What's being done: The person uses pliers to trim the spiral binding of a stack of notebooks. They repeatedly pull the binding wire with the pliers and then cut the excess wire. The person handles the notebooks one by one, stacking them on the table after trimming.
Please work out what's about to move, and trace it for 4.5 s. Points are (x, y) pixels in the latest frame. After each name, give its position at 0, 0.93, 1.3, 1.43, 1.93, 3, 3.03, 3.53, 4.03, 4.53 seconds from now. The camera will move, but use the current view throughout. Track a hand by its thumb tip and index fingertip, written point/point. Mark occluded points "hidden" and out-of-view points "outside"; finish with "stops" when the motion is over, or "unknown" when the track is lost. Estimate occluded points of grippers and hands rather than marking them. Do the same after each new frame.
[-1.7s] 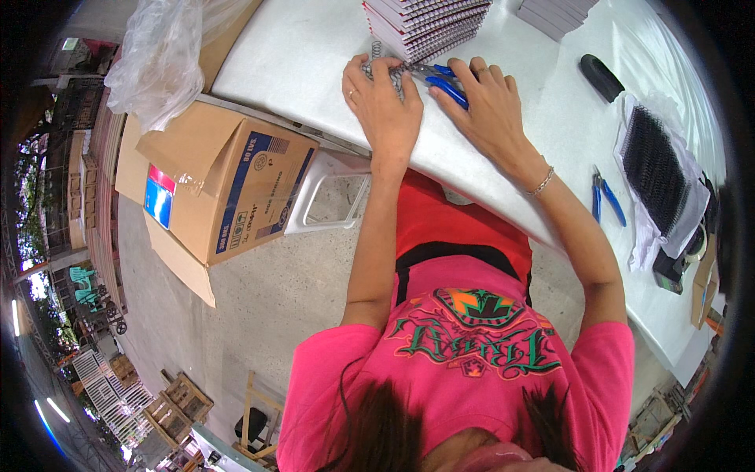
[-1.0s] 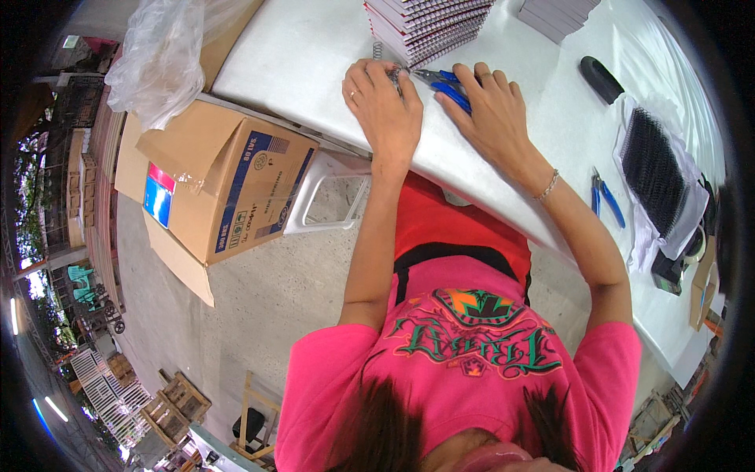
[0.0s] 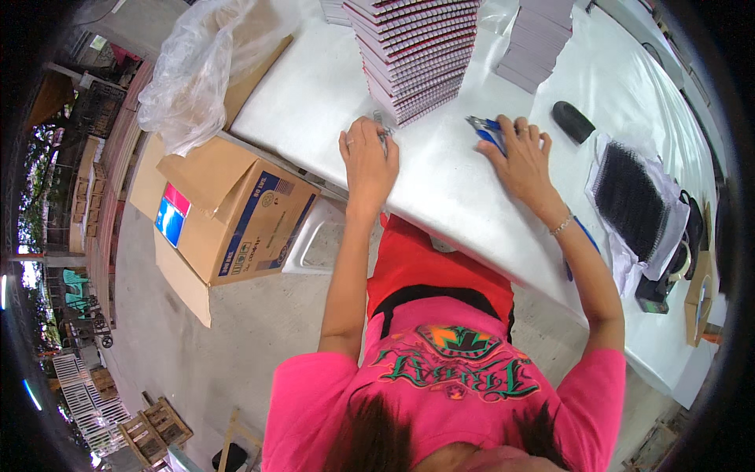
blue-handled cutting pliers: (488, 131) (505, 135) stops
bunch of black spiral wire offcuts: (381, 132) (359, 152) (353, 150) (356, 148) (367, 156) (487, 158) (485, 159) (476, 193) (177, 38) hidden
left hand: (390, 141)/(381, 131) (328, 137)/(335, 128) (352, 145)/(342, 138) (354, 145)/(345, 138) (347, 147)/(343, 138) (462, 141)/(485, 128) (461, 142)/(485, 129) (459, 159)/(483, 158) (154, 30)/(172, 21) outside
right hand: (482, 145)/(500, 123) (357, 174)/(348, 122) (355, 160)/(344, 130) (354, 158)/(347, 133) (368, 161)/(373, 145) (466, 147)/(473, 145) (465, 149)/(473, 146) (493, 169)/(497, 161) (581, 189)/(578, 185) (496, 182)/(530, 132)

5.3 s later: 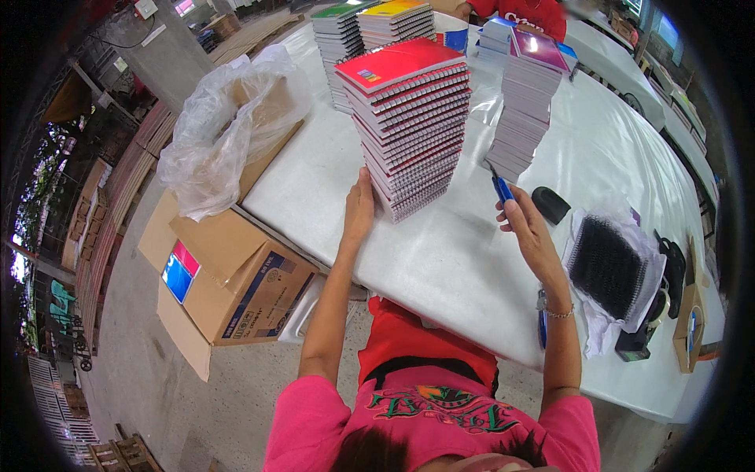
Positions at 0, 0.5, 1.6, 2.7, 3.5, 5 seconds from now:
blue-handled cutting pliers: (501, 188) (478, 161) (440, 146) (455, 156) (447, 161) (441, 181)
stack of red spiral notebooks: (409, 127) (411, 132) (428, 126) (427, 129) (430, 131) (436, 140)
left hand: (360, 167)/(378, 187) (366, 184)/(379, 189) (380, 111)/(404, 83) (389, 115)/(410, 84) stops
right hand: (507, 204)/(498, 194) (472, 184)/(479, 150) (429, 173)/(458, 126) (450, 182)/(474, 138) (443, 181)/(466, 141) (444, 192)/(443, 177)

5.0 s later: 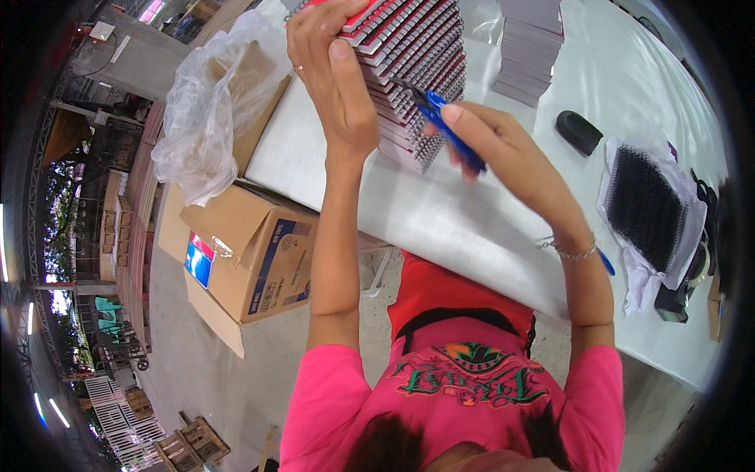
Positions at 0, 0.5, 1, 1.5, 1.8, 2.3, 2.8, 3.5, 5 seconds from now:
blue-handled cutting pliers: (438, 114) (431, 126) (441, 119) (442, 122) (449, 121) (456, 122) (436, 132) (448, 130) (452, 136)
stack of red spiral notebooks: (409, 65) (414, 84) (413, 90) (412, 86) (411, 81) (411, 84) (415, 88) (413, 92) (411, 96)
left hand: (342, 43)/(363, 2) (335, 40)/(351, 1) (330, 39)/outside (336, 38)/outside (335, 41)/(350, 2) (330, 40)/(346, 1) (331, 41)/outside (331, 38)/outside (336, 37)/outside
right hand: (441, 127)/(442, 108) (433, 132)/(431, 123) (432, 145)/(452, 95) (445, 143)/(439, 135) (442, 147)/(458, 101) (446, 148)/(460, 110) (434, 154)/(443, 119) (443, 149)/(454, 109) (442, 159)/(454, 115)

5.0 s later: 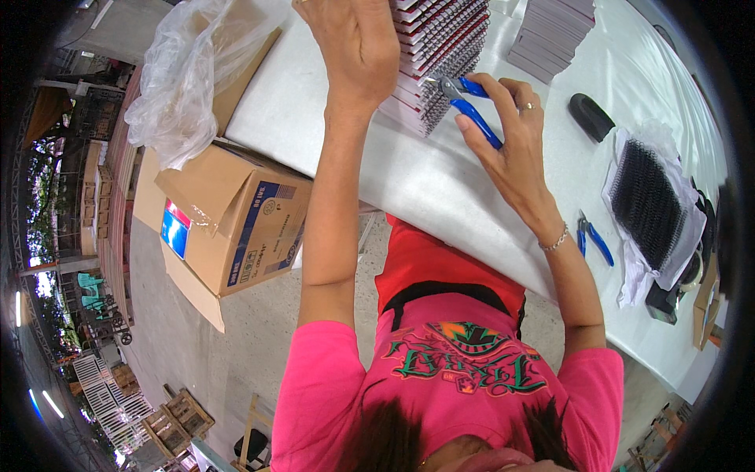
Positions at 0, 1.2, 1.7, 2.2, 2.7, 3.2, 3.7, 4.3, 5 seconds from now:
blue-handled cutting pliers: (466, 100) (471, 110) (468, 110) (473, 110) (460, 130) (467, 114) (462, 127) (461, 117) (473, 120)
stack of red spiral notebooks: (434, 47) (437, 39) (437, 43) (438, 46) (437, 54) (436, 66) (435, 65) (438, 65) (434, 75)
right hand: (453, 124)/(470, 79) (463, 131)/(478, 90) (459, 123)/(458, 107) (464, 133)/(476, 92) (470, 105)/(442, 143) (458, 133)/(471, 96) (464, 121)/(453, 130) (454, 135)/(466, 97) (464, 139)/(474, 103)

